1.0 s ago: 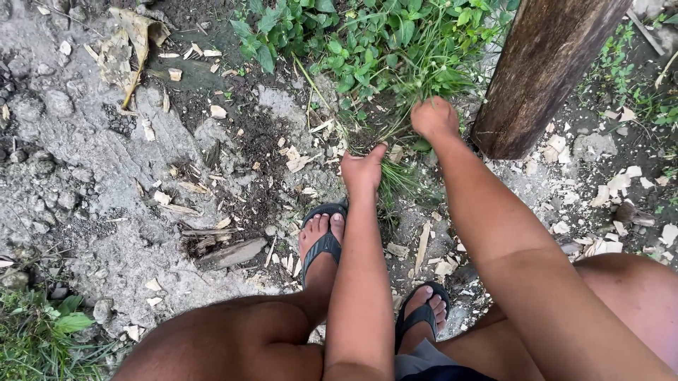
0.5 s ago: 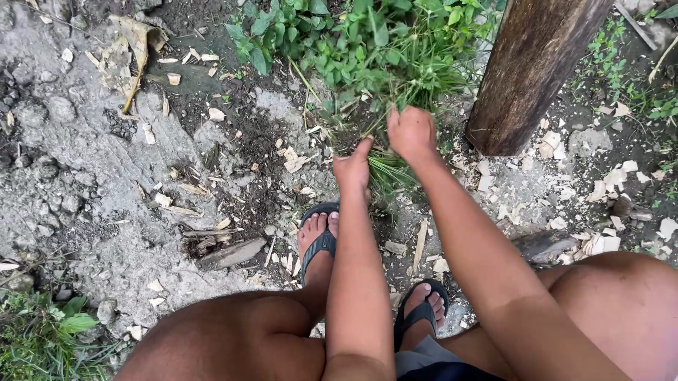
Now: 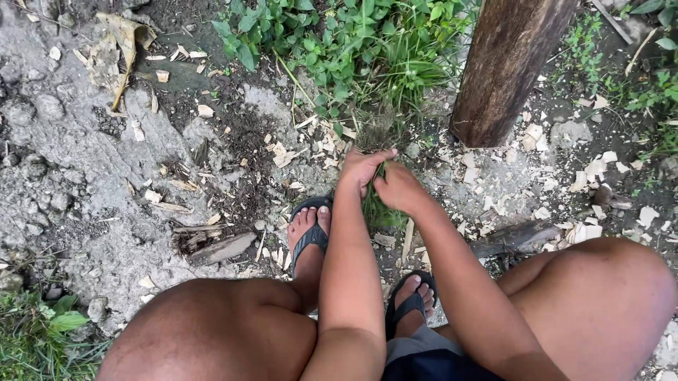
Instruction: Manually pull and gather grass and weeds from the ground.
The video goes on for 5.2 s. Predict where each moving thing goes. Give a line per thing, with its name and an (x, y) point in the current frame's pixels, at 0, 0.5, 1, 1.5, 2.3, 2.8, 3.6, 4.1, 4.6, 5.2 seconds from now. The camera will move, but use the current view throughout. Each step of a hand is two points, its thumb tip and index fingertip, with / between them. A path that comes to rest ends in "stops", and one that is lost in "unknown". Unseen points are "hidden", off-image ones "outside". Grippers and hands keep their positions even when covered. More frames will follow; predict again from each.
bundle of grass and weeds: (378, 180) (364, 170) (359, 167) (365, 168) (370, 161) (370, 159) (379, 165) (374, 181) (335, 172) (328, 171)
tuft of long grass: (417, 66) (417, 66) (420, 57) (422, 71) (399, 132) hidden hidden hidden hidden hidden
clump of thin weeds: hidden hidden hidden hidden (435, 41) (431, 53) (427, 99) (391, 169) hidden hidden
left hand: (389, 153)/(370, 149) (356, 146)/(349, 144) (352, 144)/(343, 144) (362, 142)/(352, 139) (360, 134)/(336, 140) (361, 133)/(329, 147) (367, 139)/(343, 147) (365, 147)/(366, 162) (311, 150)/(311, 161) (311, 152)/(306, 163)
right hand: (378, 176)/(388, 172) (370, 106)/(376, 72) (387, 91)/(408, 77) (394, 103)/(407, 104) (388, 104)/(383, 90) (407, 87)/(426, 71) (403, 127)/(416, 132) (365, 176)/(378, 163) (363, 119)/(374, 100) (318, 81)/(308, 53)

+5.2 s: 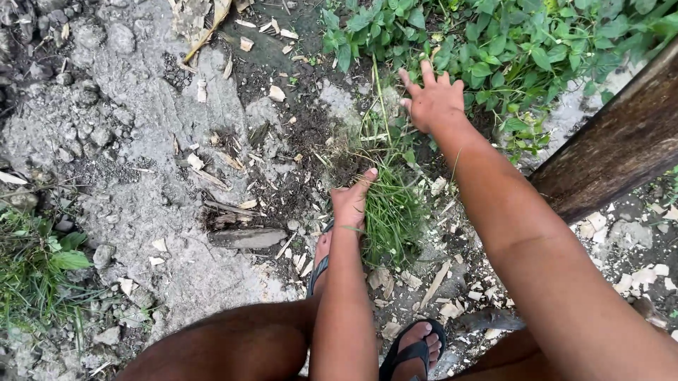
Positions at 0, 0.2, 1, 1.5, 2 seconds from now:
bundle of grass and weeds: (381, 196) (380, 191) (383, 195) (389, 192) (430, 213)
broad-leaved weed: (434, 64) (434, 64) (443, 56) (438, 105) (453, 146)
left hand: (372, 171)/(359, 178) (369, 165)/(360, 181) (371, 165)/(359, 172) (378, 163)/(362, 177) (414, 181)/(422, 175)
right hand: (402, 101)/(401, 68) (405, 98)/(414, 67) (430, 78)/(446, 65) (412, 121)/(419, 130) (462, 178)/(454, 177)

